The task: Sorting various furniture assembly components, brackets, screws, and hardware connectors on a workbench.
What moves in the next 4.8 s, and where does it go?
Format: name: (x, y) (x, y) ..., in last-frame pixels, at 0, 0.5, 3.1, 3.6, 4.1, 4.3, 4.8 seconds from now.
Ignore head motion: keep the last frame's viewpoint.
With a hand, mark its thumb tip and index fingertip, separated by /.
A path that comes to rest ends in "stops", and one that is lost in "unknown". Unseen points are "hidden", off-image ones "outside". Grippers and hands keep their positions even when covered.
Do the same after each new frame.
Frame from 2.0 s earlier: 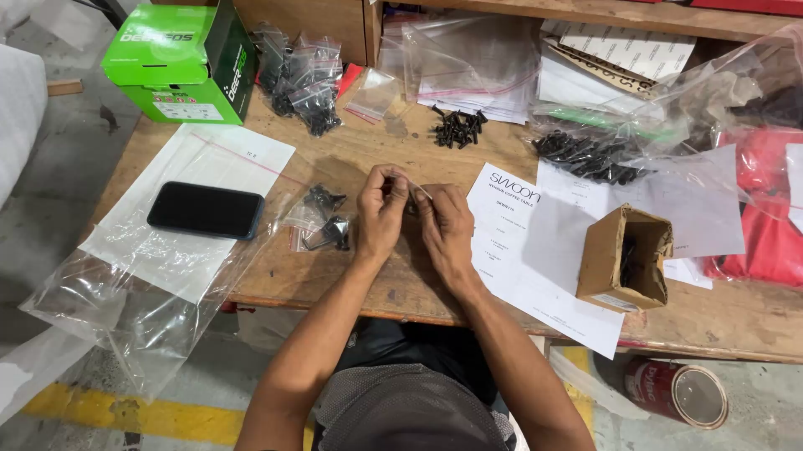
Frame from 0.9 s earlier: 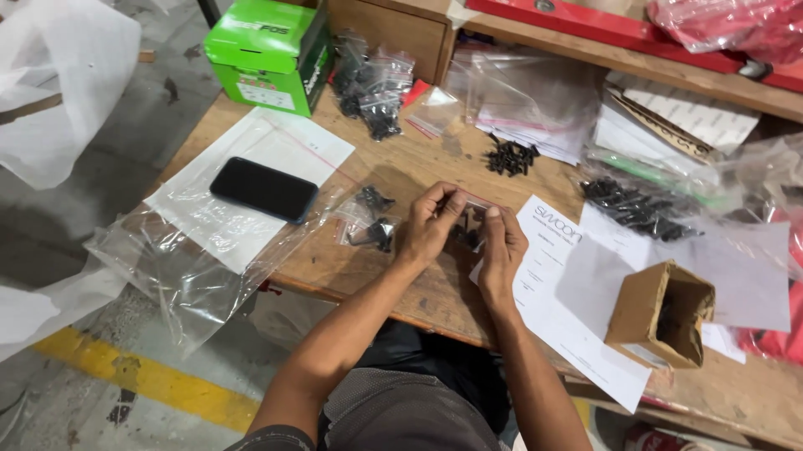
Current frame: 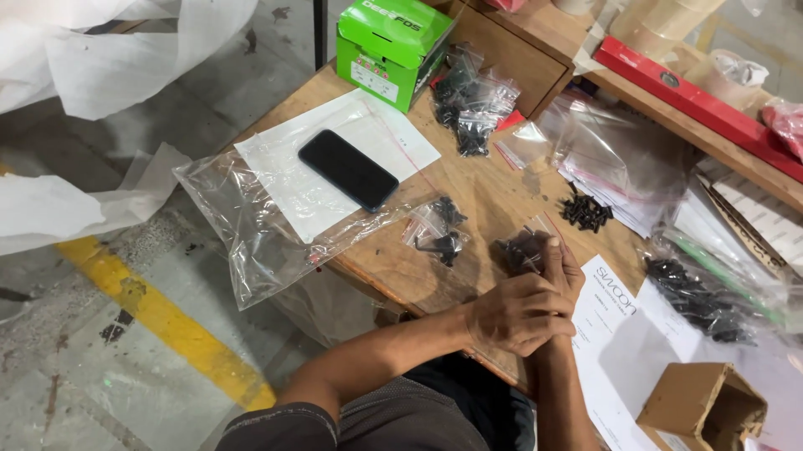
small zip bag of black screws: (524, 248) (512, 210) (469, 222) stops
left hand: (563, 329)/(572, 330) (558, 331)/(563, 320) (552, 269)/(557, 259) (555, 266)/(557, 256) (554, 264)/(557, 252) (546, 262)/(545, 245) (548, 266)/(551, 254)
right hand: (557, 238)/(538, 236) (538, 204)/(517, 194) unknown

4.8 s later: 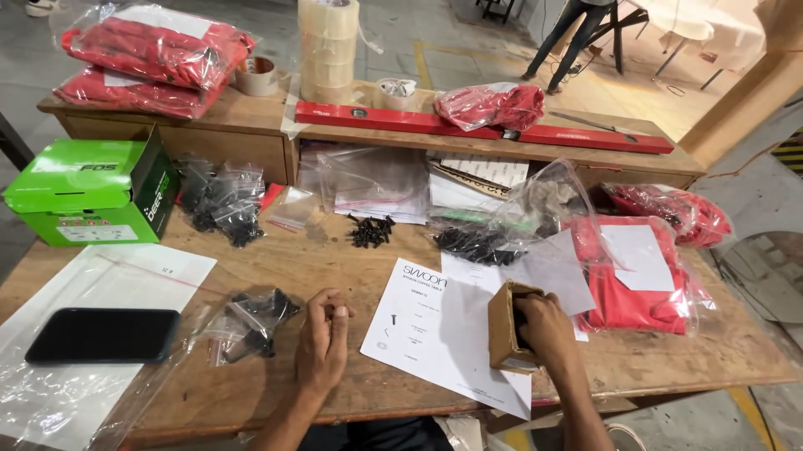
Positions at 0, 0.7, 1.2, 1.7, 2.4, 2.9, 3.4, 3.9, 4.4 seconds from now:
left hand: (338, 308)/(340, 293) (340, 309)/(338, 292) (336, 307)/(336, 290) (335, 249)/(343, 247) (322, 243)/(341, 241) (329, 247)/(354, 244) (317, 245)/(342, 236) (304, 242)/(330, 232) (313, 242)/(341, 236)
right hand: (527, 326)/(515, 304) (528, 302)/(528, 294) (536, 289)/(535, 285) (363, 248)/(366, 229) (388, 230)/(386, 228) (401, 207)/(366, 211) (381, 241)/(380, 237) (374, 251)/(381, 244) (363, 237)/(362, 232)

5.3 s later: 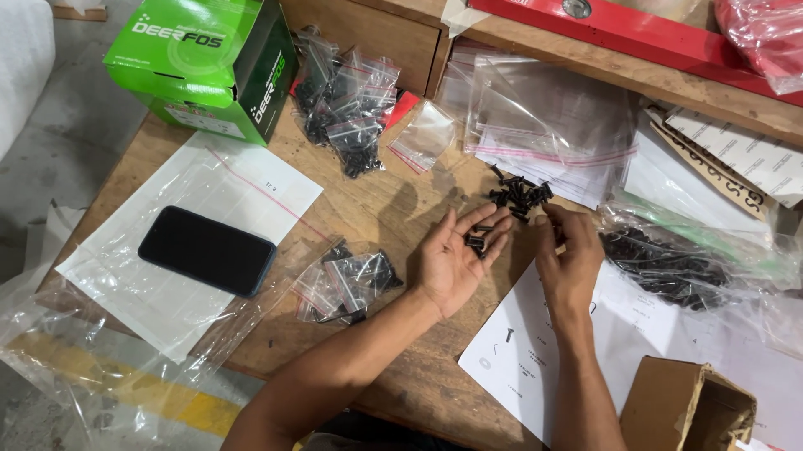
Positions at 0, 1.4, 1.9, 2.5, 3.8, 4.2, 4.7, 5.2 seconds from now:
right hand: (536, 223)/(542, 211) (531, 214)/(534, 206) (555, 200)/(556, 188) (547, 203)/(548, 191) (531, 207)/(534, 194) (505, 238)/(496, 219) (498, 237)/(504, 214) (494, 234)/(500, 209)

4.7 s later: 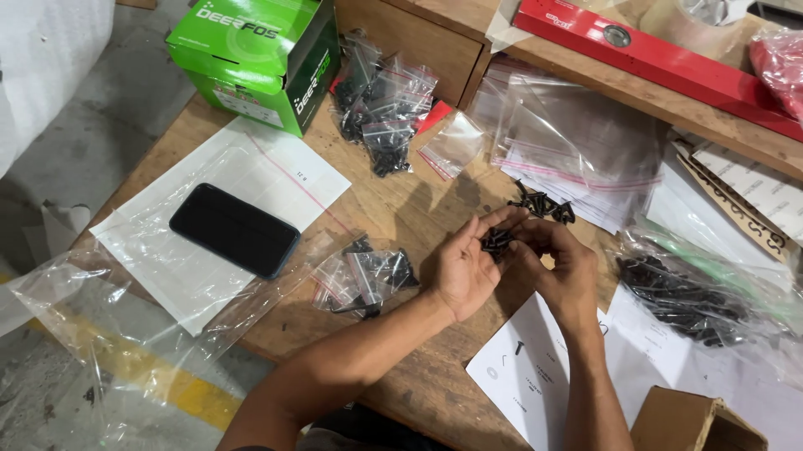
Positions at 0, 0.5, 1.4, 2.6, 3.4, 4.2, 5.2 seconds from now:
handful of black screws: (497, 241) (496, 239) (489, 242) (496, 243) (495, 243) hidden (515, 316)
left hand: (471, 213)/(512, 209) (475, 215)/(515, 208) (468, 214)/(502, 212) (479, 215)/(512, 216) (486, 219)/(508, 215) (536, 270)/(542, 286) (530, 299)/(539, 297)
right hand: (514, 248)/(522, 226) (512, 245)/(519, 221) (572, 232)/(572, 233) (566, 229)/(579, 216) (570, 224)/(575, 208) (608, 274)/(568, 251) (585, 322)/(544, 293)

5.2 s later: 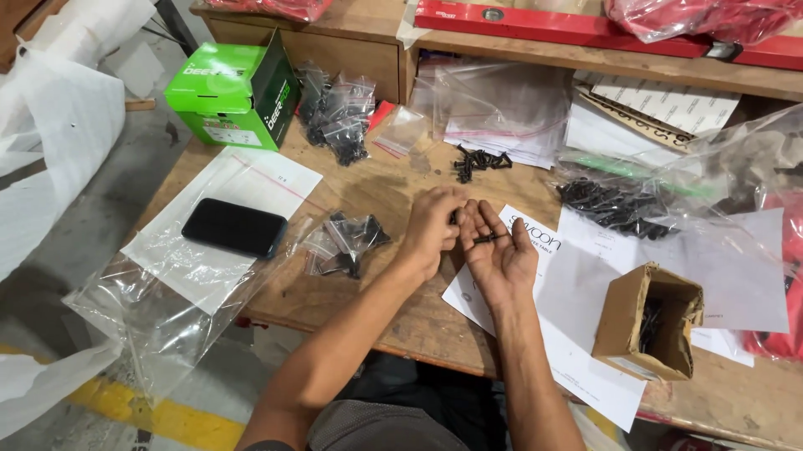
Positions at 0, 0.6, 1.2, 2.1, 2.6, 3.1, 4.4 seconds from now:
handful of black screws: (454, 218) (455, 237) (453, 234) (452, 231) (449, 217) hidden (442, 238)
left hand: (459, 198)/(469, 200) (459, 203)/(480, 227) (477, 216)/(485, 235) (468, 233)/(478, 226) (465, 217)/(471, 204) (484, 242)/(499, 224) (437, 224)/(460, 206)
right hand: (520, 221)/(482, 206) (520, 219)/(480, 204) (517, 219)/(476, 204) (553, 221)/(484, 194) (534, 219)/(479, 200) (542, 224)/(482, 197) (535, 221)/(483, 201)

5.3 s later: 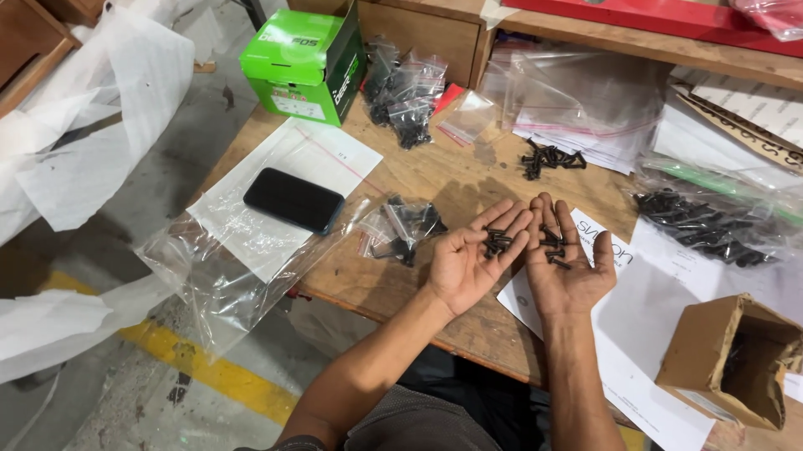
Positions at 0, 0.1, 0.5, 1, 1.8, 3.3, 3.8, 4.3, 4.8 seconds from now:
handful of black screws: (496, 242) (495, 242) (490, 245) (489, 247) (486, 246) (481, 240) (484, 243) (526, 248) (562, 253)
left hand: (482, 230)/(512, 201) (484, 240)/(511, 202) (482, 249)/(502, 206) (472, 250)/(503, 206) (481, 228)/(502, 203) (496, 251)/(499, 204) (485, 259)/(500, 202) (553, 227)/(556, 202) (481, 132)/(489, 114)
right hand: (608, 230)/(557, 204) (608, 231)/(558, 204) (609, 230)/(561, 203) (611, 229)/(561, 202) (610, 228)/(561, 203) (613, 229)/(562, 203) (615, 228)/(565, 201) (557, 232)/(532, 234) (571, 223)/(563, 223)

